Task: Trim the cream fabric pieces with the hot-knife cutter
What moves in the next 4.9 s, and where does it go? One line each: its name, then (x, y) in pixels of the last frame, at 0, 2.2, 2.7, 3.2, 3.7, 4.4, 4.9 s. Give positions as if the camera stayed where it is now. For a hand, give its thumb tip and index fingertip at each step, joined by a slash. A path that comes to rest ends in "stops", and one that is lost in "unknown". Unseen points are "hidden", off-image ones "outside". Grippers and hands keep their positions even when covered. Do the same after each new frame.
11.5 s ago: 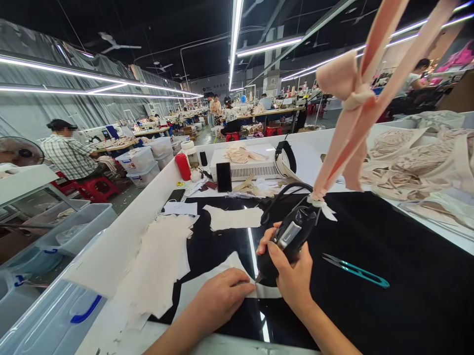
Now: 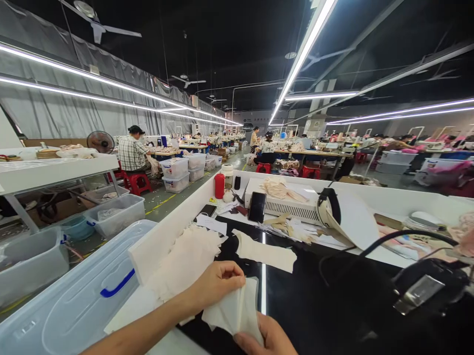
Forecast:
black hot-knife cutter: (424, 290) hidden (381, 326) (342, 308) (350, 309) (343, 309) (341, 309)
cream fabric piece with curved edges: (236, 308) (257, 314) stops
left hand: (247, 280)/(243, 285) outside outside outside outside outside/(281, 354) (280, 349)/outside

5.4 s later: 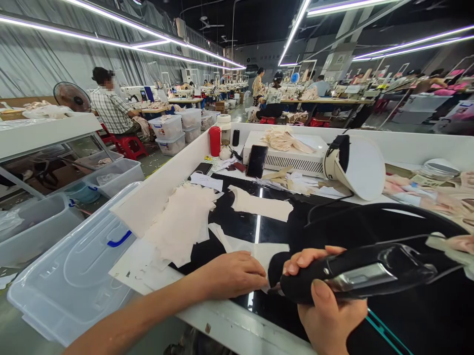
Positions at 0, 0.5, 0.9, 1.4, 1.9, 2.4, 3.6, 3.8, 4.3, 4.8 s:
black hot-knife cutter: (357, 272) (357, 272) (355, 272) (360, 267) (347, 269) (347, 267) (335, 266) (343, 268) (387, 254) (374, 247)
cream fabric piece with curved edges: (250, 252) (249, 252) (247, 252) (248, 252) (246, 252) (246, 252) (246, 252) (246, 252) (246, 268) (235, 262)
left hand: (262, 287)/(266, 288) (262, 291)/(265, 287) (261, 289)/(265, 289) (260, 288)/(266, 288) (259, 288)/(265, 287) (260, 288)/(265, 287) (257, 286)/(263, 285) (257, 288)/(264, 290) (253, 299)/(257, 303) (275, 283)/(281, 277)
right hand: (312, 271)/(326, 252) (312, 271)/(326, 252) (311, 270)/(325, 252) (315, 265)/(330, 248) (308, 266)/(323, 248) (306, 263)/(323, 248) (299, 261)/(317, 247) (306, 262)/(323, 247) (342, 246)/(363, 238) (335, 242)/(352, 235)

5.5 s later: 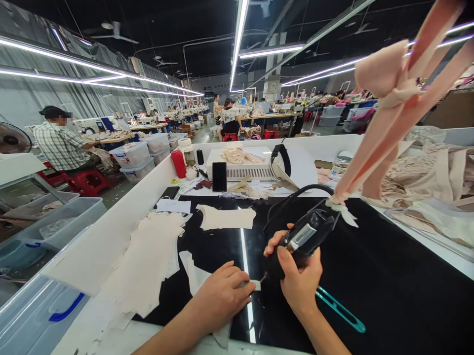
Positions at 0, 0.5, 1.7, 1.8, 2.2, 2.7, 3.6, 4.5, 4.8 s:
black hot-knife cutter: (300, 239) (302, 245) (294, 245) (292, 244) (303, 247) (300, 249) (307, 257) hidden hidden
left hand: (250, 296)/(256, 289) (250, 296)/(256, 289) (244, 300)/(249, 298) (245, 300)/(250, 298) (244, 301)/(251, 298) (241, 299)/(247, 301) (239, 301)/(245, 304) unknown
right hand: (277, 241)/(287, 232) (278, 247)/(289, 235) (268, 246)/(282, 232) (266, 248)/(280, 233) (275, 248)/(289, 233) (276, 248)/(290, 235) (279, 260)/(290, 244) unknown

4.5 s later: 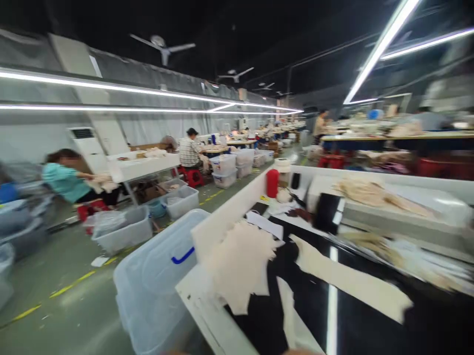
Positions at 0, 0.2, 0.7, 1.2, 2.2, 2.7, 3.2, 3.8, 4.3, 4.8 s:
cream fabric piece with curved edges: hidden hidden hidden outside outside (315, 354) (312, 352) (310, 351) (309, 349) outside

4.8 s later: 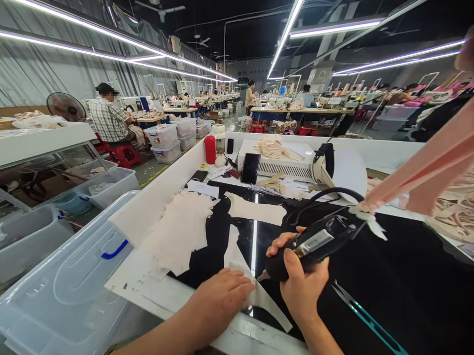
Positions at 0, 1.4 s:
black hot-knife cutter: (311, 244) (334, 274)
left hand: (243, 302)/(256, 292) (234, 281)/(238, 278)
right hand: (282, 243)/(298, 233) (304, 273)/(314, 255)

